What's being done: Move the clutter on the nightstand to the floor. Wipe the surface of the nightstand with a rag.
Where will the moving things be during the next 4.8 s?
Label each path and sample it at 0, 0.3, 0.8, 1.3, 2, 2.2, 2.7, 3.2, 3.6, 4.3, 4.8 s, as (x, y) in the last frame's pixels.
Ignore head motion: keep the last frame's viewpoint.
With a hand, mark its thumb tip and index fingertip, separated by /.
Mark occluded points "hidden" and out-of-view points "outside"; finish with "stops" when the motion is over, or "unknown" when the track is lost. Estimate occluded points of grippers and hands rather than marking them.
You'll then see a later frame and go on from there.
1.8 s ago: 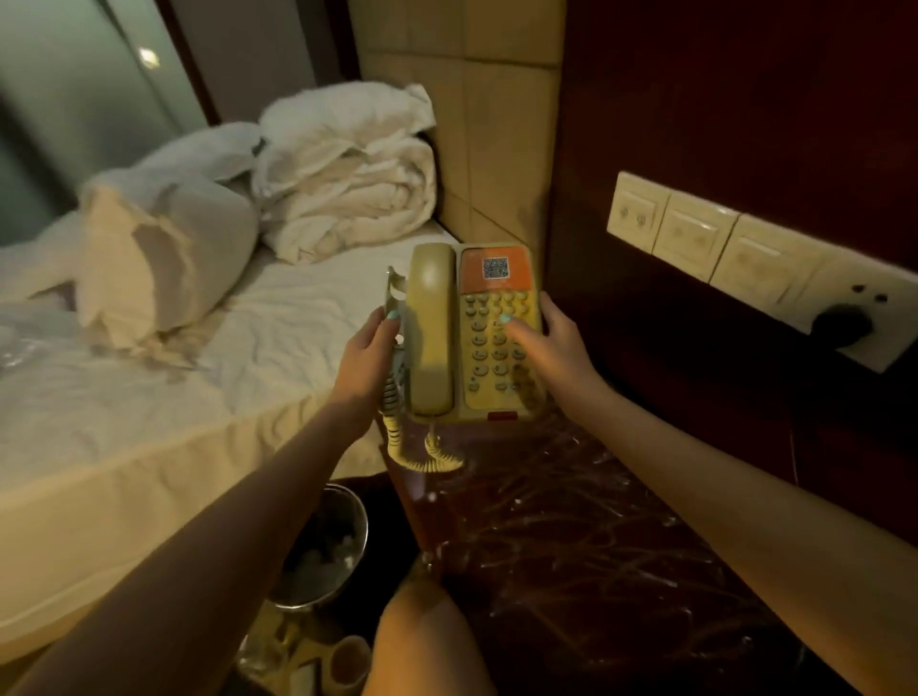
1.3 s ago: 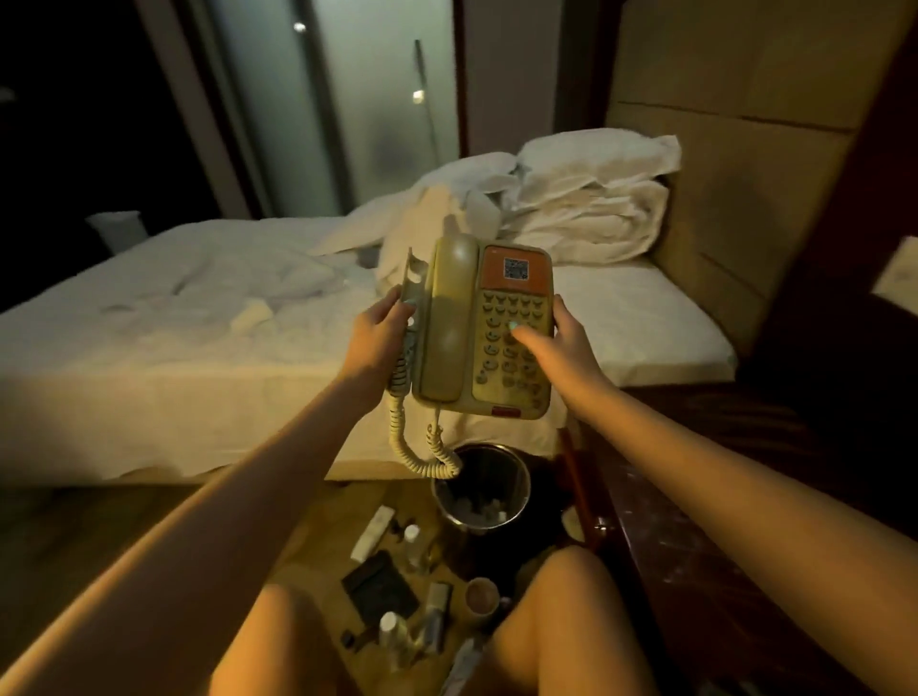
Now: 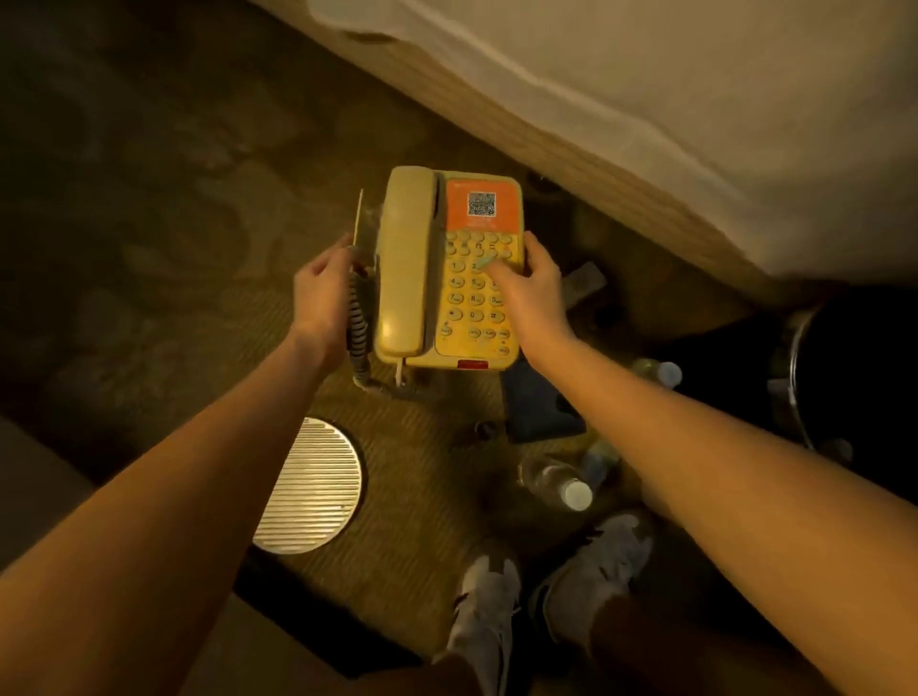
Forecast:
yellow corded telephone: (449, 268) (443, 301) (437, 304) (459, 322) stops
left hand: (364, 248)/(376, 247) (372, 279)/(388, 287) (373, 288)/(386, 299) (515, 234)/(500, 212) unknown
right hand: (486, 261)/(496, 235) (476, 297)/(488, 276) (465, 311)/(480, 290) (573, 257)/(605, 217) unknown

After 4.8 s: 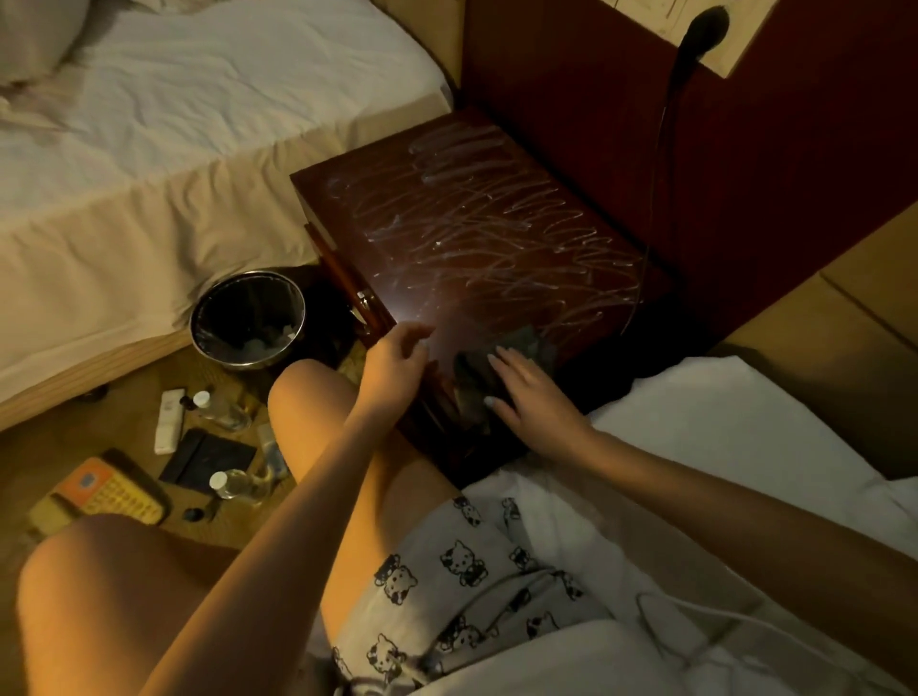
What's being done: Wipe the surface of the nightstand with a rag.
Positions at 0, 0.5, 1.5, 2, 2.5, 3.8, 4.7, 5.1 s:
dark grey-green rag: (499, 370) (483, 355) (590, 328) (636, 296) (635, 274) (491, 140) (467, 155) (522, 240)
left hand: (420, 341)/(430, 325) (424, 339)/(425, 321) (551, 334)/(555, 300) (617, 303)/(622, 267) (614, 279)/(623, 249) (481, 148)/(483, 126) (445, 169)/(447, 145) (498, 254)/(501, 225)
right hand: (486, 394)/(491, 352) (457, 384)/(446, 351) (568, 346)/(577, 308) (623, 305)/(635, 275) (617, 287)/(639, 258) (489, 145)/(496, 122) (454, 167)/(457, 143) (508, 255)/(514, 225)

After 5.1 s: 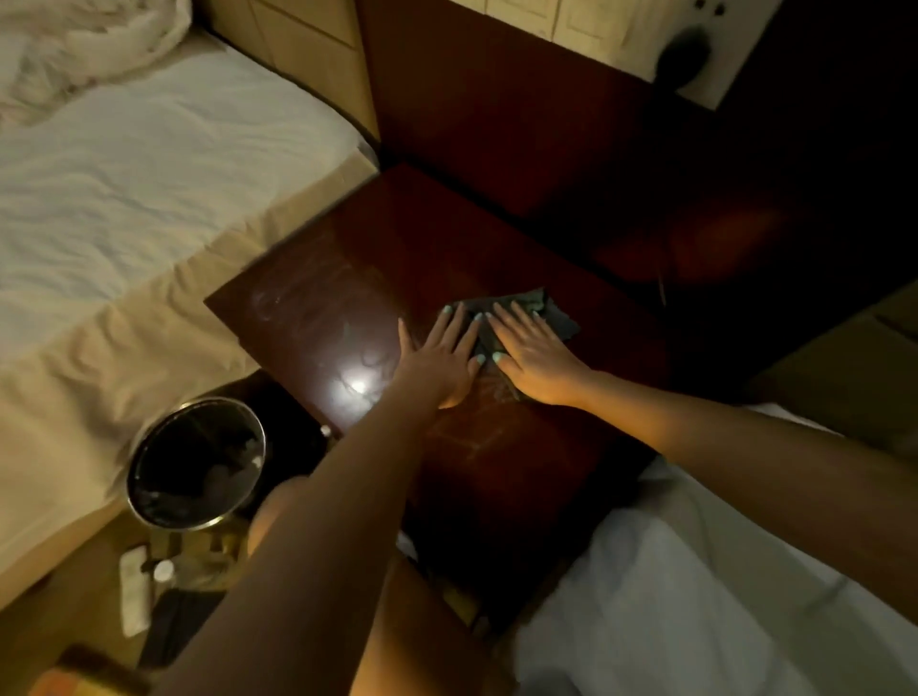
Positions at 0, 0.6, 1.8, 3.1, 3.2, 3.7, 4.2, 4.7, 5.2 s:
dark grey-green rag: (505, 327) (523, 478) (345, 258) (375, 411) (390, 433) (458, 504) (500, 522) (386, 409) (275, 304)
left hand: (482, 352)/(476, 313) (502, 519)/(491, 463) (334, 283)/(317, 256) (371, 473)/(342, 432) (385, 497)/(356, 457) (478, 509)/(441, 455) (533, 527)/(483, 472) (410, 407)/(378, 368) (285, 297)/(253, 276)
right hand: (495, 352)/(491, 311) (517, 515)/(509, 456) (341, 277)/(325, 246) (376, 454)/(347, 413) (399, 479)/(365, 435) (505, 511)/(463, 485) (546, 513)/(525, 498) (427, 410)/(401, 379) (303, 302)/(279, 279)

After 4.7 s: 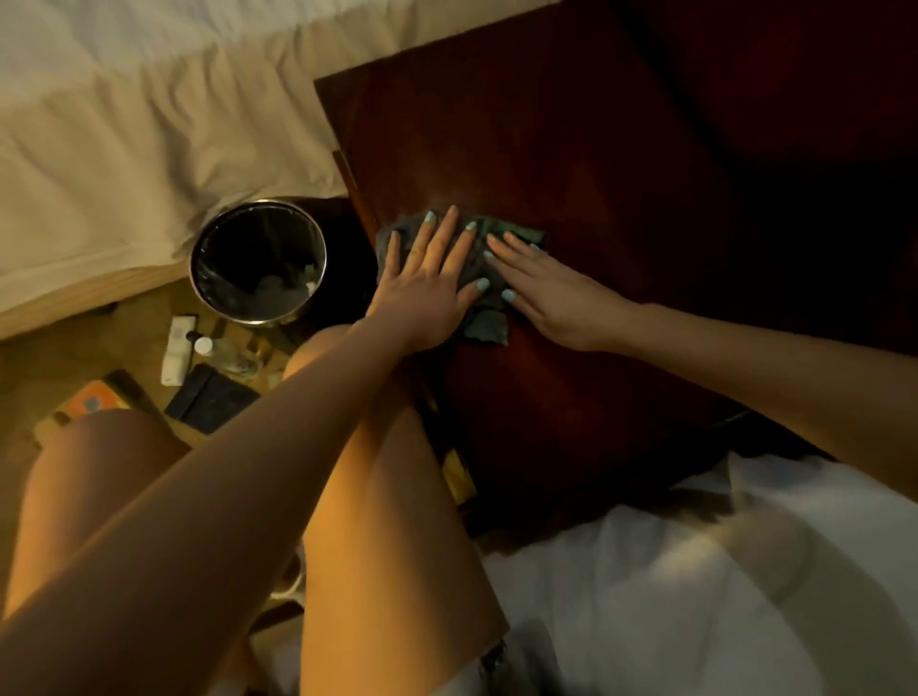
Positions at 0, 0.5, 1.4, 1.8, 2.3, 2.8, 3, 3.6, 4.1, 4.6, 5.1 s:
dark grey-green rag: (459, 270) (385, 106) (402, 167) (425, 72) (422, 130) (470, 340) (510, 406) (676, 333) (653, 167) (572, 35) (498, 120)
left hand: (484, 279)/(468, 223) (399, 101)/(372, 62) (415, 176)/(389, 128) (454, 72)/(428, 30) (454, 139)/(434, 94) (495, 357)/(465, 296) (533, 428)/(502, 359) (713, 365)/(698, 296) (694, 182)/(688, 135) (590, 39)/(588, 2) (518, 134)/(509, 88)
right hand: (502, 289)/(487, 245) (416, 115)/(399, 78) (425, 188)/(417, 139) (462, 79)/(452, 37) (459, 151)/(452, 104) (494, 371)/(489, 308) (533, 443)/(527, 373) (708, 374)/(715, 311) (688, 196)/(704, 146) (592, 52)/(605, 14) (523, 146)/(528, 96)

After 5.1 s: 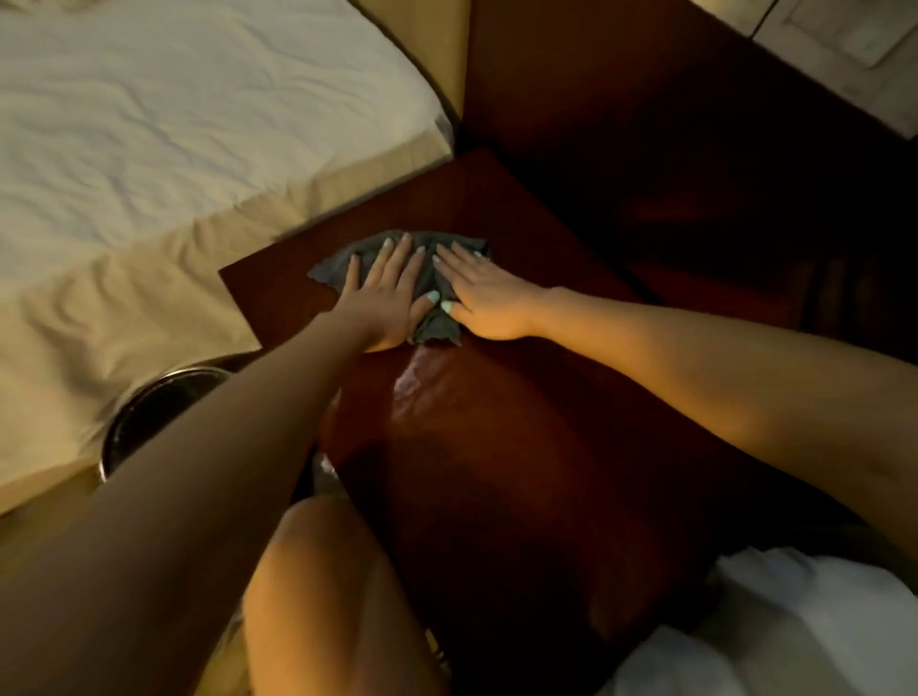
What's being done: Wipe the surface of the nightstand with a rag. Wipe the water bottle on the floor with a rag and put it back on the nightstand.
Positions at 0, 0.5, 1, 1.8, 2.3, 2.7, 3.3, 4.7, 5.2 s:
dark grey-green rag: (413, 280) (445, 455) (455, 488) (123, 421) (119, 541) (189, 568) (288, 556) (111, 480) (176, 474)
clear water bottle with white cap: (155, 686) (155, 686) (155, 686) (155, 686) (155, 686) (155, 686) (171, 650) outside outside
left hand: (436, 291)/(418, 247) (479, 523)/(450, 447) (398, 550)/(371, 520) outside outside outside (194, 634)/(161, 650) outside outside
right hand: (442, 302)/(438, 253) (486, 541)/(477, 458) (493, 541)/(510, 501) outside outside (90, 599)/(100, 594) (210, 574)/(217, 565) outside (91, 458)/(106, 447)

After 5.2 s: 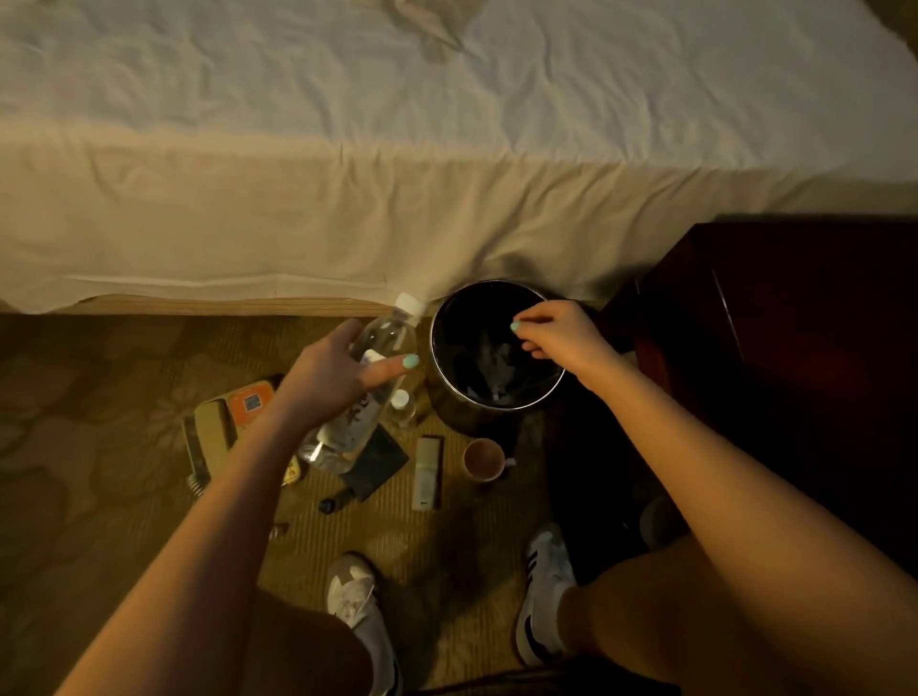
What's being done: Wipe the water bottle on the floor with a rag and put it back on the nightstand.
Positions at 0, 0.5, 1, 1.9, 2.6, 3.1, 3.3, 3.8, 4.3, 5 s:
dark grey-green rag: (495, 366) (495, 366) (486, 367) (517, 296) (556, 371) (568, 361) (576, 345) (566, 277) (501, 281) (527, 268)
clear water bottle with white cap: (361, 387) (402, 355) (394, 367) (434, 349) (458, 388) (491, 361) (492, 355) (494, 343) (462, 310) (501, 333)
left hand: (416, 356)/(385, 335) (435, 319)/(411, 328) (424, 339)/(407, 338) (484, 316)/(451, 315) (522, 367)/(495, 346) (517, 405)/(487, 335) (517, 393)/(493, 329) (508, 379)/(489, 315) (491, 317)/(452, 277) (538, 355)/(509, 296)
right hand: (513, 324)/(512, 321) (470, 355)/(469, 343) (473, 374)/(476, 348) (567, 244)/(565, 231) (498, 291)/(492, 306) (558, 255)/(551, 279) (557, 250)/(534, 274) (567, 228)/(530, 252) (502, 280)/(511, 223) (521, 246)/(518, 261)

